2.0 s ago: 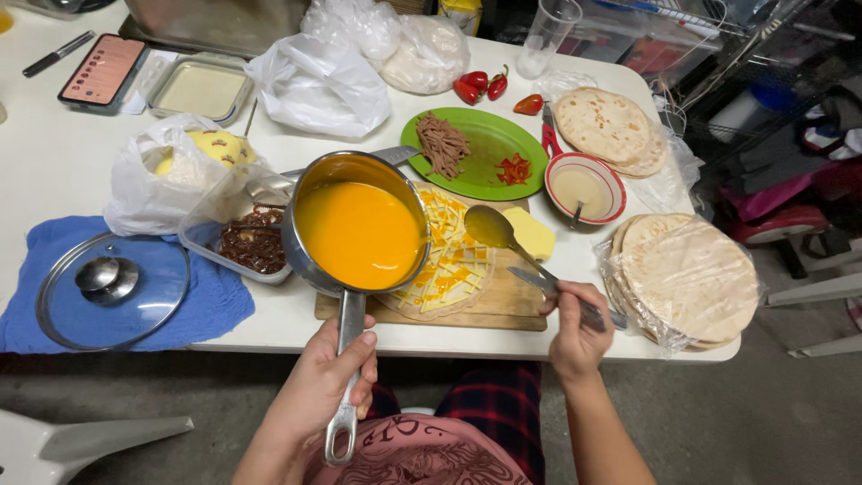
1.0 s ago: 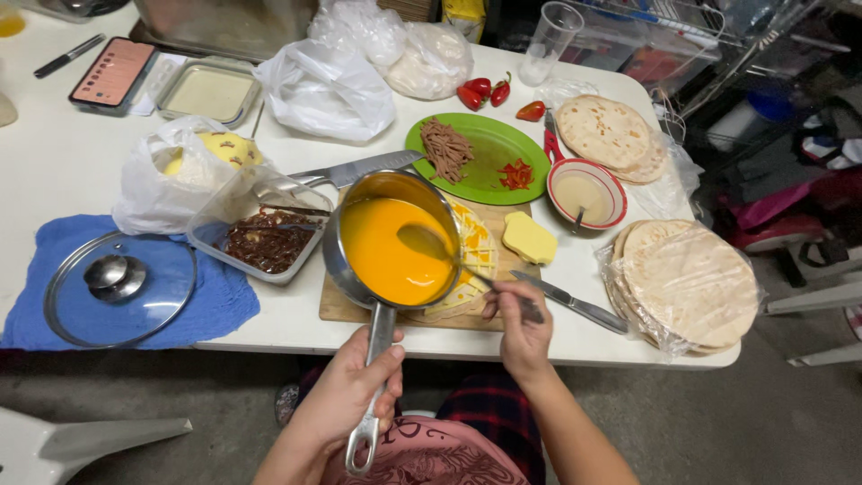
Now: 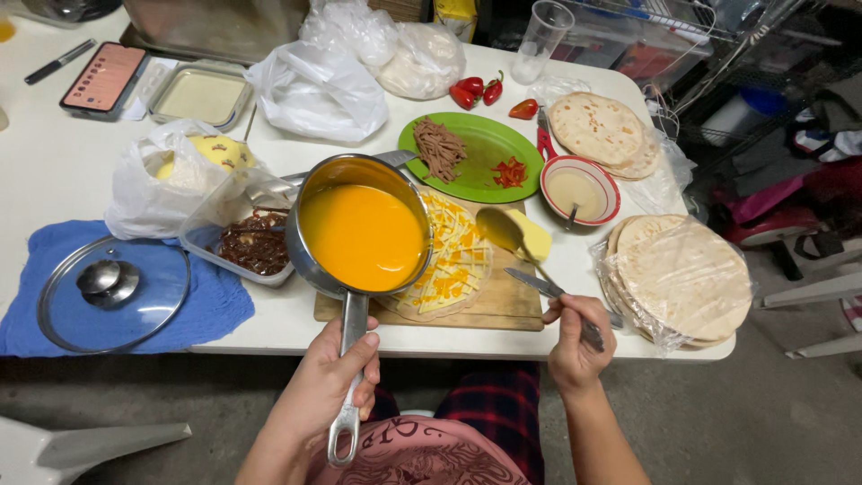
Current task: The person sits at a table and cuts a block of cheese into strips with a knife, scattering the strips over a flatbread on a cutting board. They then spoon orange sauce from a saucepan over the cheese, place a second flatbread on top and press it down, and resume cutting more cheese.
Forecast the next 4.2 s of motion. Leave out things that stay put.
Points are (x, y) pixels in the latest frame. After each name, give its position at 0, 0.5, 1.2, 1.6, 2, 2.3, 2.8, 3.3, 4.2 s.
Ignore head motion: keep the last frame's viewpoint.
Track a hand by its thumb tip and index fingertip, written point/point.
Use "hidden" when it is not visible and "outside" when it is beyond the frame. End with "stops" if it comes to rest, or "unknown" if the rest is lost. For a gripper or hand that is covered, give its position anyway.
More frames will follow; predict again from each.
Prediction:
steel saucepan of orange sauce: (361, 228) (360, 227) (364, 225) (345, 221) (341, 217) (333, 214) (342, 199) (188, 138) (34, 158)
large metal spoon: (533, 264) (515, 252) (493, 236) (488, 263) (502, 236) (502, 235) (447, 199) (227, 167) (227, 167)
left hand: (374, 337)/(376, 327) (373, 336)/(377, 326) (377, 335)/(380, 325) (362, 332)/(365, 321) (358, 330)/(362, 320) (351, 330)/(357, 318) (353, 315)/(361, 304) (169, 273)/(201, 255) (70, 167)/(85, 185)
right hand: (567, 309)/(564, 299) (549, 281)/(547, 271) (548, 266)/(542, 256) (523, 286)/(517, 278) (528, 261)/(525, 254) (523, 259)/(518, 252) (505, 227)/(501, 216) (477, 236)/(484, 188) (586, 266)/(589, 245)

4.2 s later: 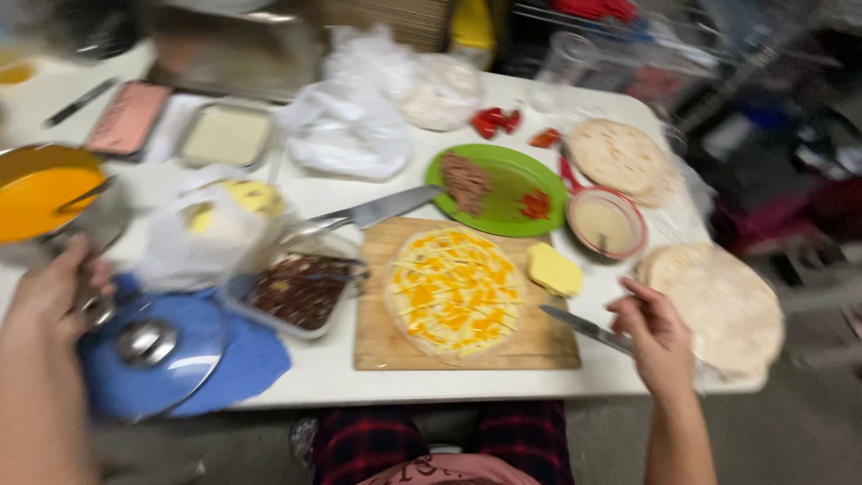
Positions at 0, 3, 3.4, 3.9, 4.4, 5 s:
steel saucepan of orange sauce: (51, 205) hidden hidden (92, 208) stops
pale flatbread with light brown speckles: (616, 156) (746, 66) (659, 157) (586, 318) (515, 242) (457, 285)
left hand: (93, 218)/(107, 235) (441, 326)/(433, 310) (546, 240)/(532, 215) (476, 286)/(504, 260) (444, 223)/(432, 203) (402, 241)/(398, 231)
right hand: (623, 306)/(624, 284) (805, 33)/(796, 42) (805, 100)/(785, 109) (643, 272)/(652, 256) (582, 241)/(587, 222) (507, 291)/(515, 273)

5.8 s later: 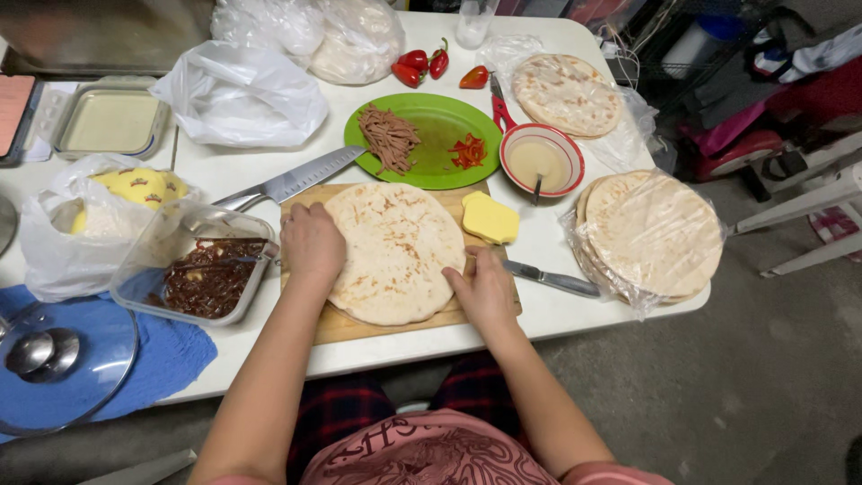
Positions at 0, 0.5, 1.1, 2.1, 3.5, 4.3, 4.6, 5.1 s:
pale flatbread with light brown speckles: (392, 252) (386, 270) (386, 270) (386, 270) (386, 270) (383, 270) (379, 270) (592, 240)
left hand: (325, 216)/(320, 208) (324, 240)/(313, 228) (397, 326)/(351, 273) (402, 313)/(391, 266) (374, 239)/(341, 196) (349, 258)/(332, 253) (343, 252)/(334, 251) (553, 208)/(544, 199)
right hand: (444, 270)/(469, 247) (432, 295)/(437, 274) (396, 262)/(403, 221) (378, 252)/(384, 202) (392, 314)/(389, 258) (442, 263)/(447, 272) (439, 259)/(436, 263) (667, 266)/(660, 257)

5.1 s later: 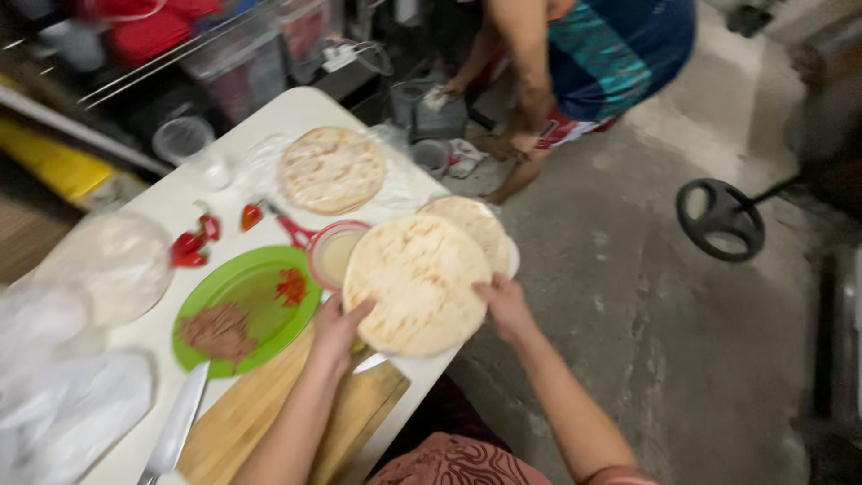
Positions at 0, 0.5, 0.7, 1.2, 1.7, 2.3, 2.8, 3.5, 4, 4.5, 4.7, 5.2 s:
pale flatbread with light brown speckles: (418, 284) (455, 250) (452, 256) (452, 258) (458, 250) (449, 238) (446, 237) (445, 239) (441, 238) (433, 238) stops
left hand: (372, 300)/(363, 288) (423, 247)/(417, 243) (421, 252)/(414, 250) (413, 256)/(404, 259) (406, 268)/(415, 275) (418, 276)/(410, 263) (414, 272)/(404, 263) (411, 260)/(398, 264) (479, 290)/(464, 276) (468, 276)/(460, 263) (461, 275)/(475, 255) (469, 290)/(462, 278)
right hand: (468, 282)/(463, 270) (500, 241)/(498, 239) (494, 245)/(492, 243) (491, 250)/(501, 246) (486, 268)/(503, 254) (451, 296)/(457, 285) (446, 296)/(446, 291) (451, 305)/(450, 297) (509, 284)/(509, 274) (492, 292)/(488, 285) (486, 292)/(489, 274) (470, 308)/(483, 274)

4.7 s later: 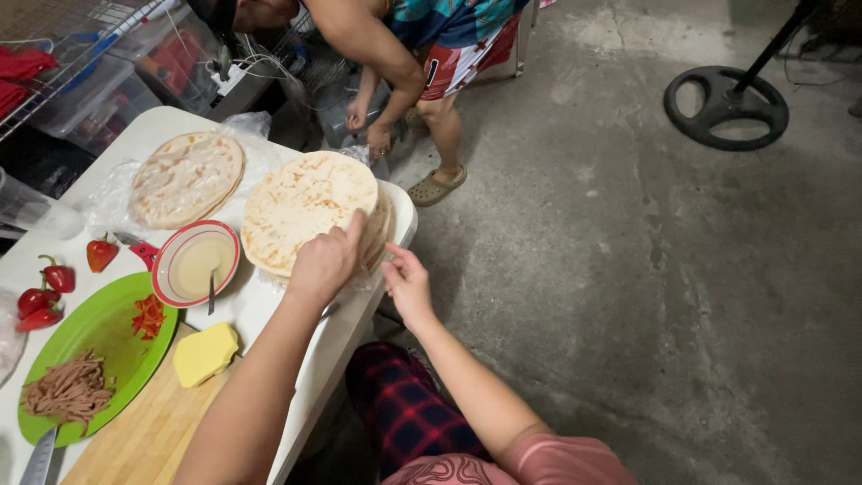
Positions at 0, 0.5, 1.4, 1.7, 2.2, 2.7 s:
left hand: (351, 242)/(356, 212) (369, 257)/(356, 246) (354, 260)/(377, 227) (353, 257)/(369, 232) stops
right hand: (374, 251)/(378, 229) (358, 275)/(375, 232) (365, 275)/(371, 239) (376, 261)/(366, 239) (363, 274)/(363, 240) (369, 274)/(375, 244)

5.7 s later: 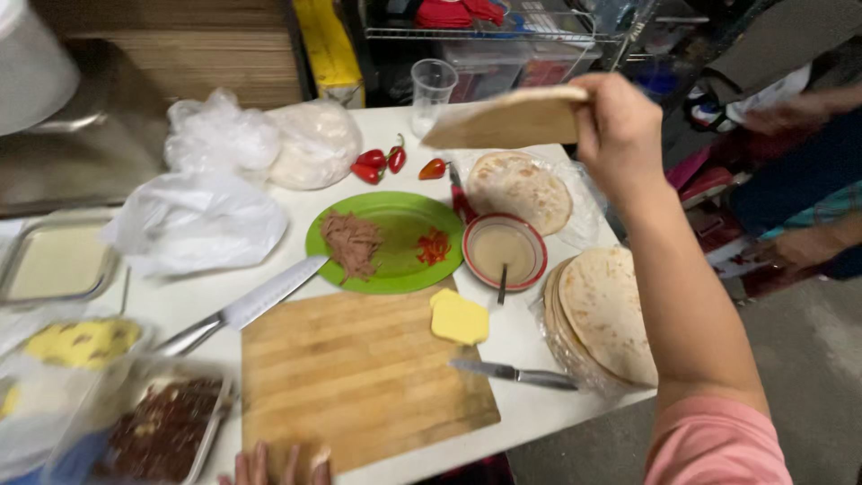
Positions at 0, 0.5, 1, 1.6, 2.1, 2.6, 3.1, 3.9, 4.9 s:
flatbread with dark toasted spots: (509, 119) (345, 378) (347, 400) (348, 404) (351, 420) (351, 411) (350, 393) (358, 376) (359, 367)
clear plastic separator sheet: (496, 105) (330, 394) (335, 423) (336, 472) (513, 183) (399, 121) (243, 131) hidden hidden
left hand: (319, 454)/(289, 440) (257, 430)/(277, 390) (287, 408)/(259, 376) (313, 401)/(294, 373) (286, 417)/(268, 391) outside/(312, 458) outside/(330, 434) (355, 462)/(330, 425) (354, 452)/(344, 425)
right hand: (582, 101)/(581, 94) (426, 344)/(409, 334) outside (407, 431)/(409, 397) (547, 167)/(530, 164) (421, 109)/(413, 109) (257, 145)/(253, 135) (411, 298)/(413, 257) (529, 367)/(523, 333)

